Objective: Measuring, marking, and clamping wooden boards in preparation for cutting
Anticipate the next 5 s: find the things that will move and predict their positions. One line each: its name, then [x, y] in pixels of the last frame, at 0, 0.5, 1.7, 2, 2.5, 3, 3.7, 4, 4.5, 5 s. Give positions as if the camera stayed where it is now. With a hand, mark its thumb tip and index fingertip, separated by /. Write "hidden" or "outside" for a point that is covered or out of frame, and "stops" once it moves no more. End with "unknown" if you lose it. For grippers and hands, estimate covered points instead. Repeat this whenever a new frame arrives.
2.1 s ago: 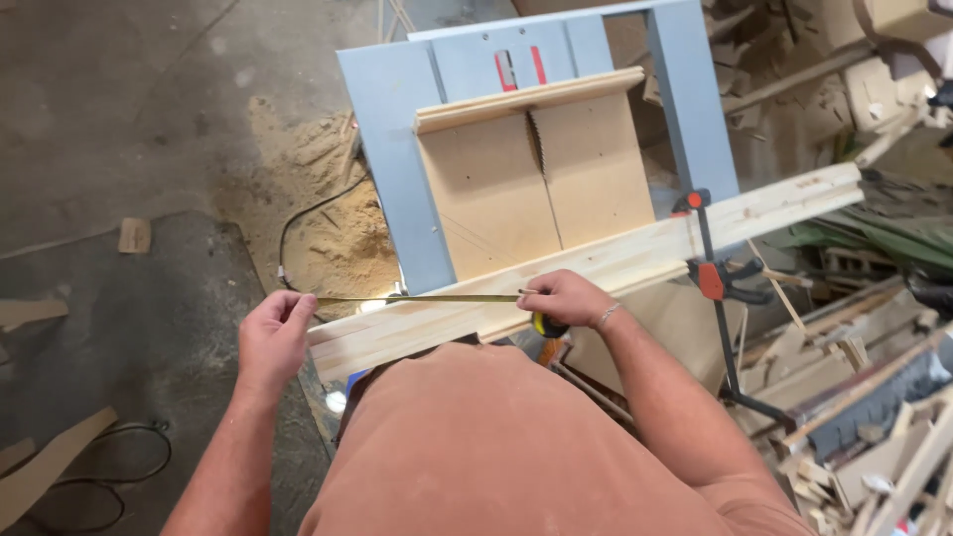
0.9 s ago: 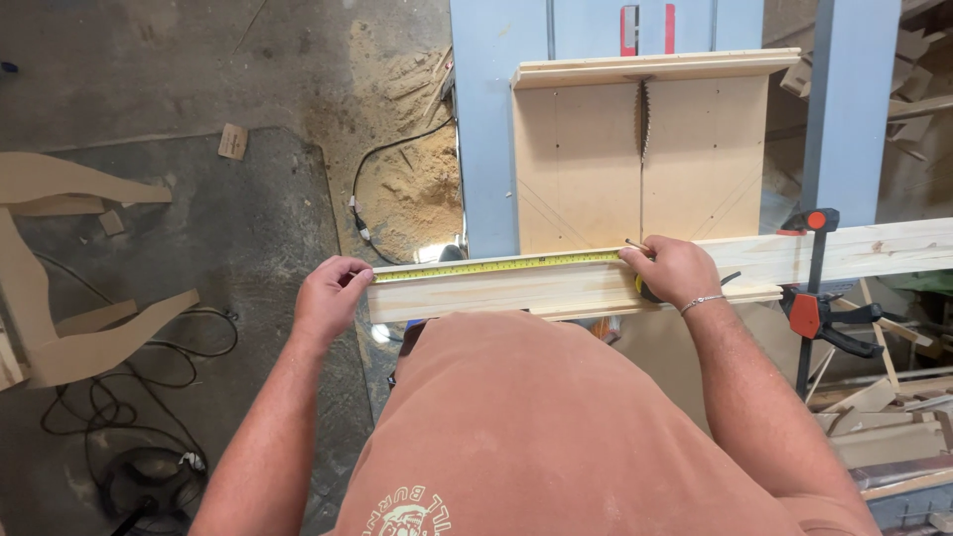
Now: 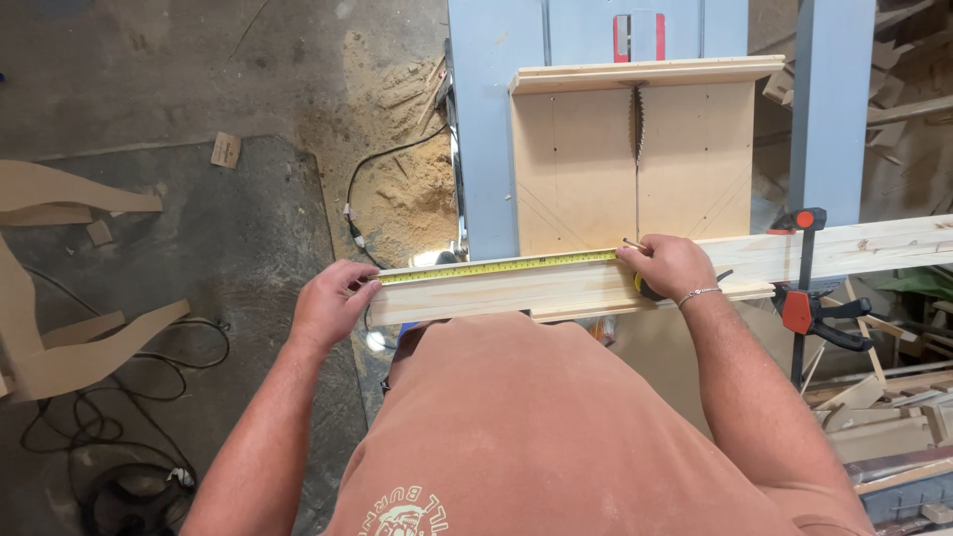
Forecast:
yellow and black tape measure: [649, 287] [646, 293] outside outside outside outside outside outside outside outside
left hand: [377, 285]/[377, 272] [370, 289]/[367, 275] outside outside outside outside outside outside outside outside
right hand: [622, 254]/[644, 269] [615, 263]/[632, 272] outside outside outside outside outside outside outside outside

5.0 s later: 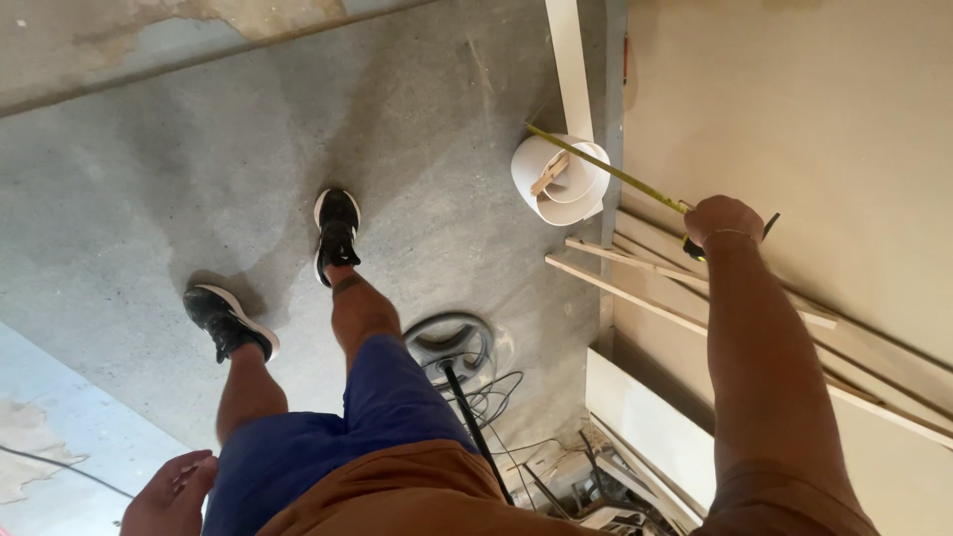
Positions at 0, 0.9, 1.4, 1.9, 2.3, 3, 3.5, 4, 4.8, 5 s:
yellow and black tape measure: [694, 247] [549, 324] outside outside outside outside outside outside outside outside
left hand: [212, 463]/[214, 462] [43, 422]/[47, 416] [129, 212]/[120, 259] outside outside outside outside outside outside outside
right hand: [703, 221]/[699, 236] [564, 319]/[559, 315] outside outside outside outside outside outside outside outside

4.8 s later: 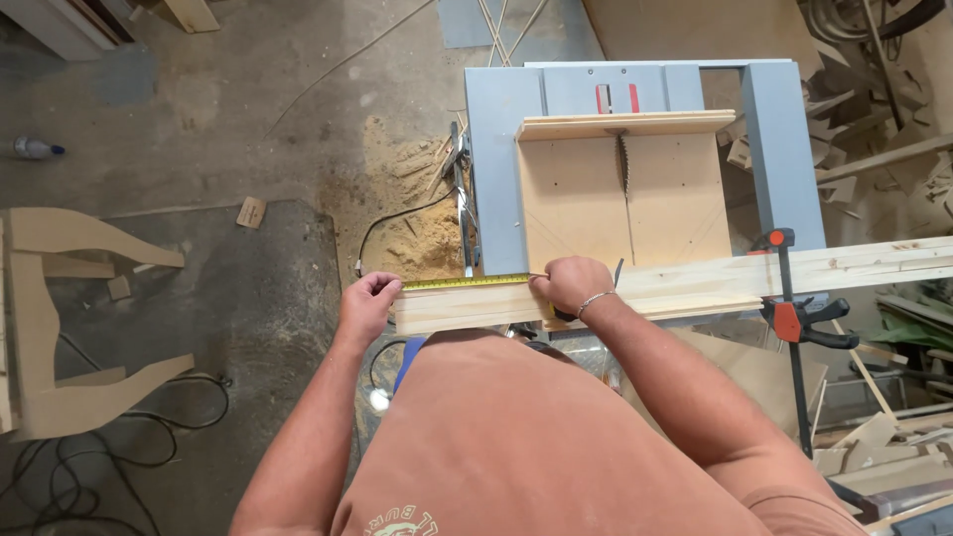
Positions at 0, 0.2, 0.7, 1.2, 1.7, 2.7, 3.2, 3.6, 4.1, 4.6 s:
yellow and black tape measure: [563, 310] [563, 307] [560, 309] [558, 309] [557, 310] [587, 306] [599, 303] [604, 303] [609, 305] [598, 304]
pencil: [538, 275] [537, 273] [533, 273] [529, 272] [529, 273] [559, 271] [571, 269] stops
right hand: [537, 281]/[551, 289] [534, 279]/[550, 288] [524, 279]/[546, 289] [520, 281]/[544, 290] [520, 281]/[543, 289] [548, 280]/[571, 288] [568, 284]/[582, 290] [572, 288]/[583, 292] [571, 289]/[580, 297] [567, 281]/[577, 287]

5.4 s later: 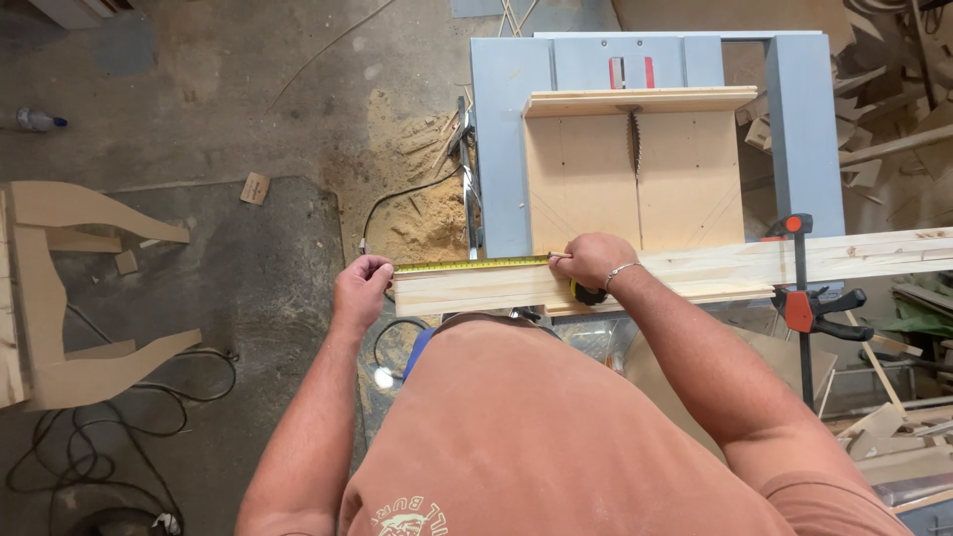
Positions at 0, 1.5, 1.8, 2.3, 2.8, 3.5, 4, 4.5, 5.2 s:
yellow and black tape measure: [587, 292] [563, 288] [564, 288] [560, 289] [561, 290] [566, 288] [567, 287] [566, 287] [609, 242]
pencil: [560, 253] [535, 252] [537, 251] [536, 251] [537, 253] [538, 252] [537, 250] [536, 250] [592, 204]
left hand: [388, 268]/[390, 262] [366, 261]/[367, 257] [364, 261]/[366, 258] [359, 261]/[360, 259] [364, 259]/[364, 262] [376, 265]/[353, 253] [519, 317]/[524, 286] [526, 297]/[529, 278] [521, 309]/[527, 281]
right hand: [554, 261]/[569, 270] [530, 260]/[544, 268] [530, 259]/[545, 267] [527, 256]/[551, 268] [530, 257]/[552, 266] [532, 259]/[548, 270] [532, 258]/[548, 267] [530, 257]/[546, 264] [576, 215]/[586, 230]

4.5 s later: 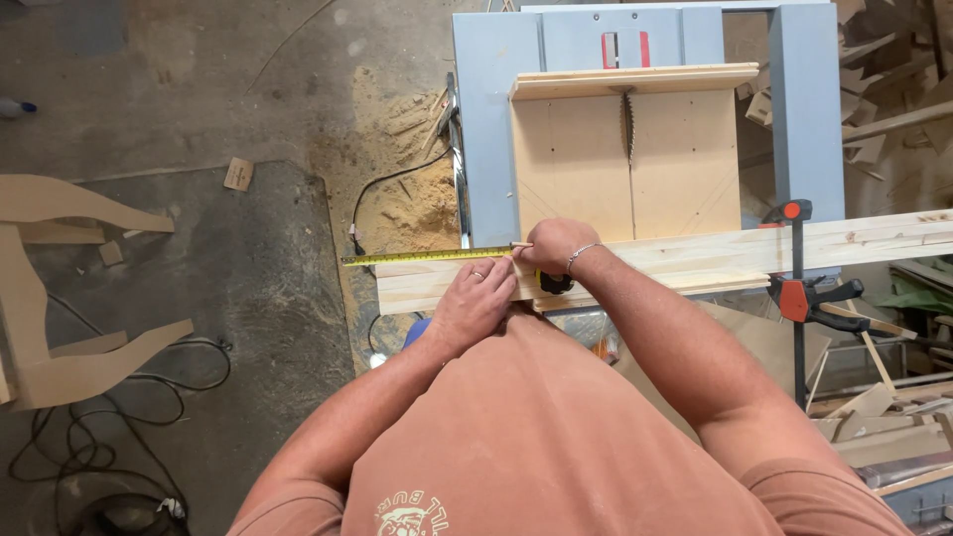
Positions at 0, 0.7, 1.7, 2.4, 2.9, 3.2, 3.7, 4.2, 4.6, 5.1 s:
yellow and black tape measure: [552, 281] [596, 235] [628, 184] stops
pencil: [521, 244] [579, 195] [564, 187] [522, 215] [521, 215] [520, 216] [521, 216] [558, 209] [635, 219] outside
clamped stack of pine boards: [689, 261] [689, 261] [689, 261] [689, 261] [689, 261] [689, 261] [689, 261] [689, 261] [697, 248] [628, 262]
left hand: [510, 293]/[514, 275] [506, 304]/[512, 277] [514, 271]/[513, 261] [511, 269]/[511, 260] [512, 270]/[511, 260] [514, 271]/[511, 261] [514, 272]/[510, 262] [483, 289]/[476, 241] [428, 309]/[409, 248] [446, 310]/[442, 245]
right hand: [515, 252]/[532, 258] [562, 208]/[573, 223] [561, 169]/[559, 191] [507, 225]/[508, 234] [506, 226]/[507, 233] [505, 226]/[507, 234] [505, 226]/[507, 234] [535, 207]/[532, 219] [621, 212]/[611, 216] outside/[937, 261]

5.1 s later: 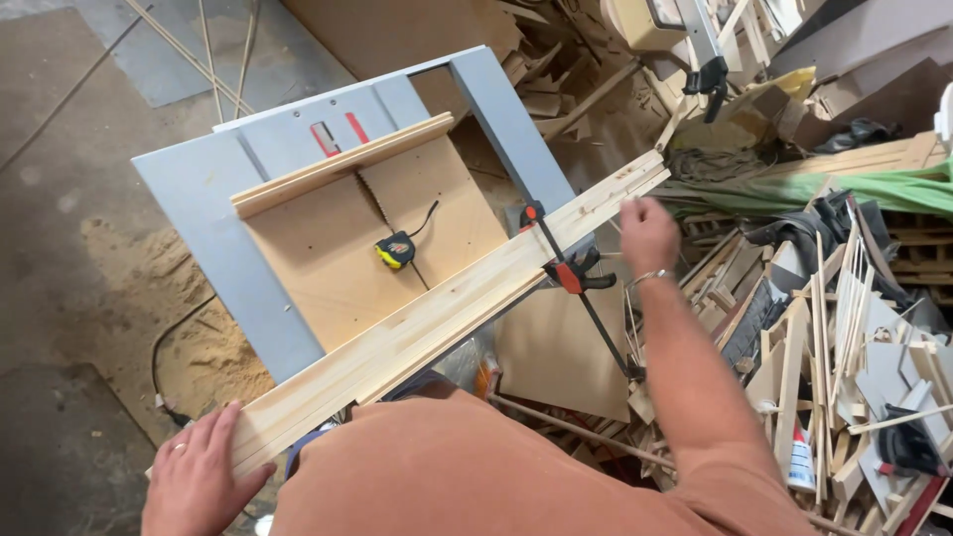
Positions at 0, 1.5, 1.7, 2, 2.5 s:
clamped stack of pine boards: [439, 314] [490, 275] [489, 288] [490, 294] [475, 299]
left hand: [271, 470]/[233, 404] [295, 425]/[263, 402] [305, 429]/[270, 393] [324, 425]/[288, 395] [332, 414]/[291, 370]

